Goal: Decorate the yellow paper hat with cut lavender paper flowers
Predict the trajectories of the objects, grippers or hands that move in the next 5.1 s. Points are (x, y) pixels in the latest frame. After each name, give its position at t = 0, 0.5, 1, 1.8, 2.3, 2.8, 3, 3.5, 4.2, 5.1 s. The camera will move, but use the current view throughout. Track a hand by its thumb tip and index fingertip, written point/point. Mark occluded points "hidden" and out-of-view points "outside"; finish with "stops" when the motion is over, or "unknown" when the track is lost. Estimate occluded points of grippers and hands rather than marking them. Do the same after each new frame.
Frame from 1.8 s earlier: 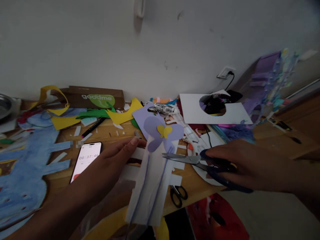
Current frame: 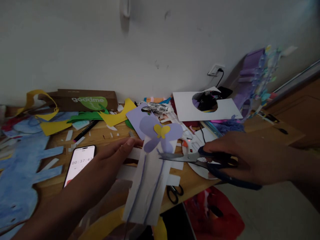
yellow paper hat with white strip and lavender decoration: (141, 214) (142, 213) (142, 213) (143, 210) (129, 188) (122, 175) (123, 178) stops
large blue-handled scissors: (201, 159) (202, 160) (204, 161) (205, 156) (185, 143) (169, 140) (165, 140) (161, 140) (158, 142) (151, 141)
right hand: (213, 169)/(217, 169) (215, 165)/(222, 166) (218, 165)/(225, 168) (221, 159)/(228, 162) (194, 151)/(194, 153) (170, 146)/(169, 146) (162, 146)/(164, 146) (160, 145)/(161, 145) (161, 146)/(165, 146) (153, 147)/(157, 148)

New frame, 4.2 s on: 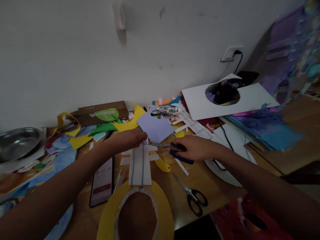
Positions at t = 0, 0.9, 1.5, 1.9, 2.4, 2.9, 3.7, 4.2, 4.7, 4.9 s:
large blue-handled scissors: (171, 148) (164, 147) (163, 147) (164, 146) (164, 147) (165, 148) (164, 147) (167, 142) (181, 155) (178, 158)
right hand: (175, 152)/(179, 152) (166, 154)/(171, 155) (165, 152)/(170, 154) (168, 151)/(172, 154) (168, 151)/(172, 153) (167, 153)/(172, 154) (169, 151)/(172, 152) (172, 145)/(172, 148) (192, 163)/(189, 160) (178, 157)/(166, 148)

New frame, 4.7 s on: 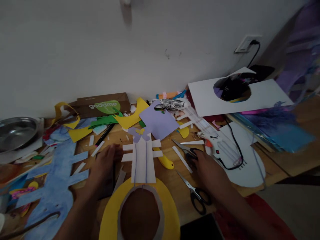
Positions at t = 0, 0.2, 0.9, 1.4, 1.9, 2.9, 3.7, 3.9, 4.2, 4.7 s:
left hand: (116, 144)/(122, 148) (126, 146)/(137, 152) (130, 154)/(135, 154) (132, 154)/(135, 155) (132, 154)/(136, 154) stops
right hand: (197, 161)/(194, 158) (184, 155)/(171, 144) (157, 146)/(144, 139) (159, 148)/(145, 142) (159, 150)/(145, 144) (157, 151)/(145, 146) (156, 150)/(145, 144) (157, 150)/(145, 142) (157, 151)/(146, 145) (157, 151)/(146, 142)

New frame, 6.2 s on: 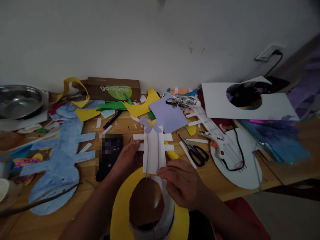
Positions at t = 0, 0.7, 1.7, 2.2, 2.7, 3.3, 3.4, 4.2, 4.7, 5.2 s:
yellow paper hat with white strip and lavender decoration: (154, 176) (154, 176) (154, 167) (163, 169) (168, 172) stops
white hot glue gun: (218, 142) (218, 142) (220, 143) (214, 139) (198, 152) (196, 148) (195, 147) (199, 150) (199, 151) (200, 153)
left hand: (144, 141)/(148, 143) (144, 141)/(147, 143) (146, 148)/(147, 144) (146, 144)/(152, 142) (151, 147)/(157, 145) stops
right hand: (170, 179)/(158, 175) (179, 180)/(169, 178) (217, 146)/(220, 148) (215, 156)/(216, 156) (196, 159)/(191, 162) (193, 154)/(190, 159) (193, 154)/(197, 163) (196, 157)/(197, 167) (196, 158)/(199, 170) (197, 160)/(202, 171)

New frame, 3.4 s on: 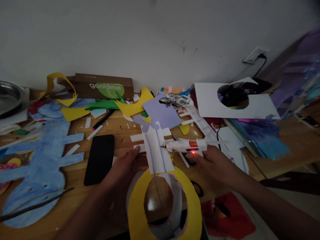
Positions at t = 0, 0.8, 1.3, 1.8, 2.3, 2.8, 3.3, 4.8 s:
white hot glue gun: (188, 147) (191, 150) (191, 150) (193, 153) (194, 152) (194, 152) (193, 151) (195, 157)
right hand: (185, 154)/(190, 163) (188, 157)/(190, 167) (189, 158)/(192, 169) (189, 159)/(194, 171) (191, 159)/(202, 173) (190, 162)/(207, 175) (190, 159)/(207, 174) (192, 165)/(209, 179)

